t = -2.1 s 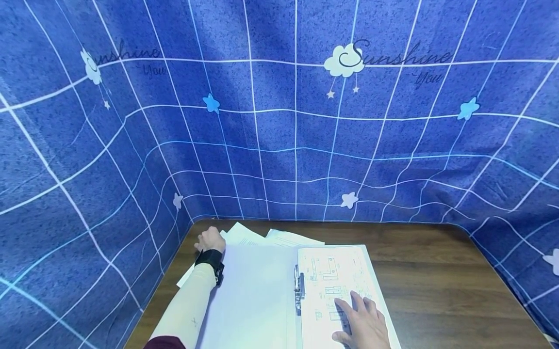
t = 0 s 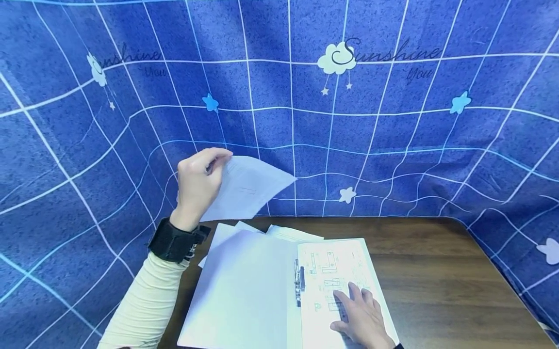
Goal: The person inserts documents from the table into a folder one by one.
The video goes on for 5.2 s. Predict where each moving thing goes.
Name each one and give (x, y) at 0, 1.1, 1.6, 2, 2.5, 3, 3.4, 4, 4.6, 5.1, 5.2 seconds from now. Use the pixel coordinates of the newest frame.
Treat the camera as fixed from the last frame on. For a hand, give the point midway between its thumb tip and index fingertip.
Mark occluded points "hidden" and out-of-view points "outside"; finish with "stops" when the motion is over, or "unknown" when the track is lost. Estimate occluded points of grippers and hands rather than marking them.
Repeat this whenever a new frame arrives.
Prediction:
printed sheet with red diagram: (241, 189) (288, 263) (299, 280) (302, 280) (318, 275) (335, 271) (346, 275) (347, 282) (345, 285) (343, 287) (341, 287)
left hand: (224, 154) (287, 199) (303, 212) (305, 213) (305, 206) (290, 228) (288, 269) (292, 298) (290, 306) stops
right hand: (327, 310) (340, 257) (328, 276) (329, 276) (341, 270) (359, 269) (370, 277) (372, 284) (369, 286) (365, 287) (363, 288)

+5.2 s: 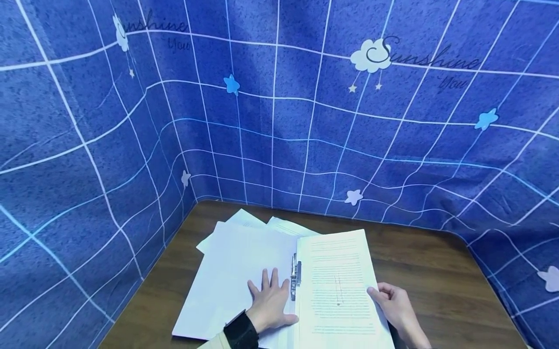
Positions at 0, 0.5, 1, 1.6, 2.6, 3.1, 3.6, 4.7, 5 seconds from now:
right hand: (363, 290) (359, 293) (353, 286) (322, 304) stops

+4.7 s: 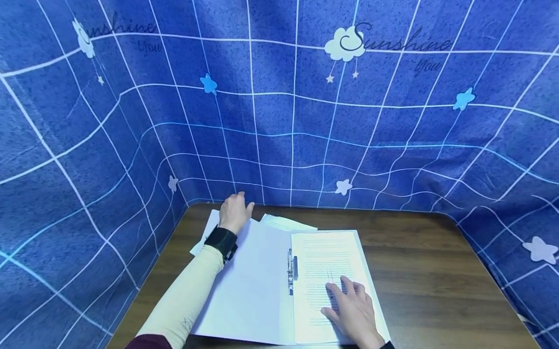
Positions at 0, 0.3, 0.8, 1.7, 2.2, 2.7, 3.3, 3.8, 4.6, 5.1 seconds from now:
printed text sheet: (213, 232) (213, 232) (213, 232) (237, 223) (239, 223) (239, 223) (240, 219) (239, 217) (241, 197) (252, 186)
left hand: (243, 198) (238, 200) (233, 206) (232, 220) (231, 219) (232, 218) (220, 218) (218, 214) (216, 176) (215, 154)

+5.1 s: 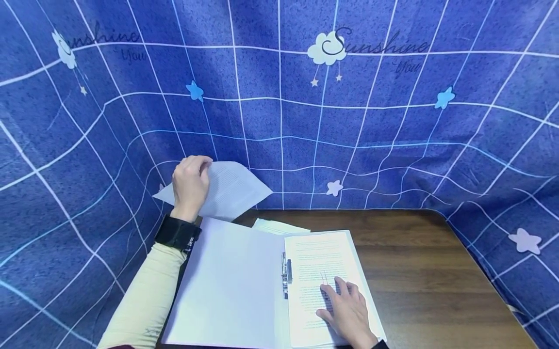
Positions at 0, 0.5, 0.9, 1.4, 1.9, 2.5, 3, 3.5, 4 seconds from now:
printed text sheet: (224, 191) (249, 184) (268, 212) (280, 260) (287, 275) (294, 280) (331, 266) (350, 265) (352, 271)
left hand: (203, 160) (217, 151) (229, 164) (259, 194) (280, 210) (286, 214) (272, 216) (277, 278) (278, 292)
right hand: (314, 299) (314, 300) (320, 290) (357, 247) (322, 274) (325, 281) (361, 271) (378, 274) (380, 279)

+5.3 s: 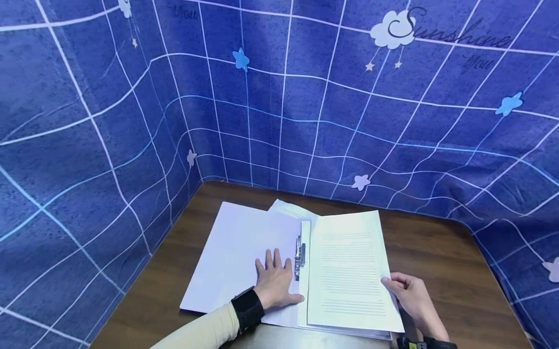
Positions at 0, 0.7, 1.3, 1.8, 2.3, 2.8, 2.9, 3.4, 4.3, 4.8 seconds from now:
printed text sheet: (349, 269) (340, 276) stops
right hand: (377, 280) (364, 284) (365, 282) (364, 275) (326, 285) (324, 289) (324, 289) (324, 289) (325, 287) (327, 280)

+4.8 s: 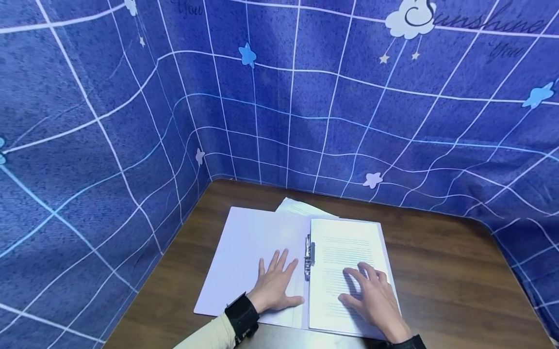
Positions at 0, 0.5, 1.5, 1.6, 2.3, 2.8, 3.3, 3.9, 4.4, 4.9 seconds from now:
printed text sheet: (302, 208) (302, 208) (302, 208) (302, 208) (301, 213) (302, 213) (305, 211) (306, 203) (312, 193) (353, 178)
right hand: (338, 282) (357, 238) (322, 216) (321, 218) (323, 220) (323, 221) (322, 214) (321, 192) (336, 159) (397, 137)

